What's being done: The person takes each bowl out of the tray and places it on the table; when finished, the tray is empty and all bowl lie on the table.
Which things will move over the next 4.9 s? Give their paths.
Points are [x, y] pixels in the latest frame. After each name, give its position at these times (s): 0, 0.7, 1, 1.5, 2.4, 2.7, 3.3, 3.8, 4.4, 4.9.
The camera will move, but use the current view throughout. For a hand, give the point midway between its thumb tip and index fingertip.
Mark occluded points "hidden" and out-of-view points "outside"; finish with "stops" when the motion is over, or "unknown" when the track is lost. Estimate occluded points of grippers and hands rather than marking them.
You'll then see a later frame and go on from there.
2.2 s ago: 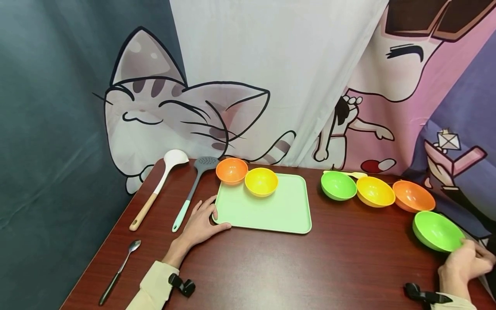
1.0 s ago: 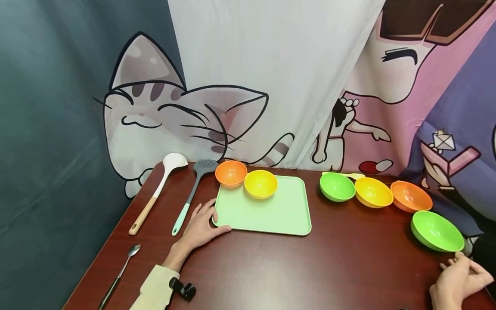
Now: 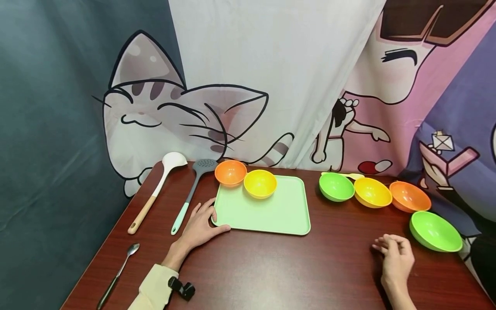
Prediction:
yellow plastic bowl: [260, 184] [260, 184] [260, 184] [260, 184] [260, 184] [260, 184] [260, 183] [259, 189] [253, 203] [264, 204]
right hand: [389, 237] [332, 218] [321, 209] [307, 203] [283, 188] [278, 187] [272, 184] [275, 188] [265, 192] [278, 194]

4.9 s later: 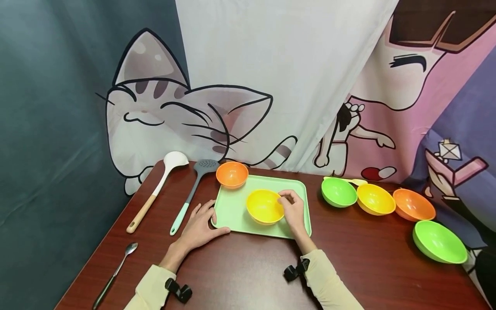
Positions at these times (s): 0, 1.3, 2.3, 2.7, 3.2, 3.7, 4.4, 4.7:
yellow plastic bowl: [265, 208] [366, 229] [393, 233] stops
right hand: [279, 197] [390, 237] [414, 246] [417, 243] [428, 249] [424, 254] [394, 255] [376, 254]

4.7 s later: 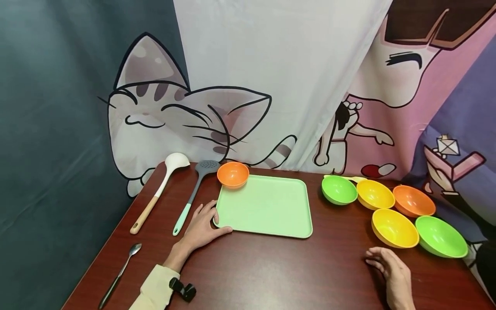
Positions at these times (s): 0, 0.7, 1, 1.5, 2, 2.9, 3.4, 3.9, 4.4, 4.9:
right hand: [377, 250] [338, 234] [327, 225] [306, 219] [291, 215] [264, 198] [257, 191] [252, 184] [246, 178] [244, 179]

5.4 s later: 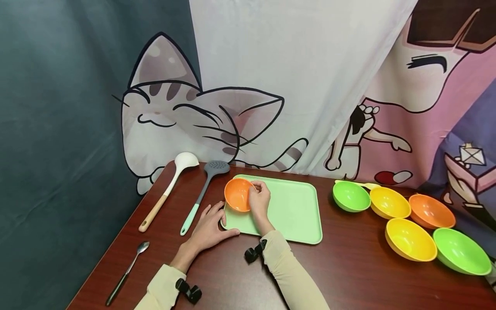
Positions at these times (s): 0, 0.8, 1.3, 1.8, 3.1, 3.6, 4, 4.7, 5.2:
orange plastic bowl: [240, 195] [238, 200] [244, 202] [254, 206] [292, 219] [309, 218] [327, 223] [351, 231] [359, 231]
right hand: [250, 186] [249, 191] [257, 193] [268, 198] [312, 215] [330, 218] [347, 226] [373, 240] [379, 243]

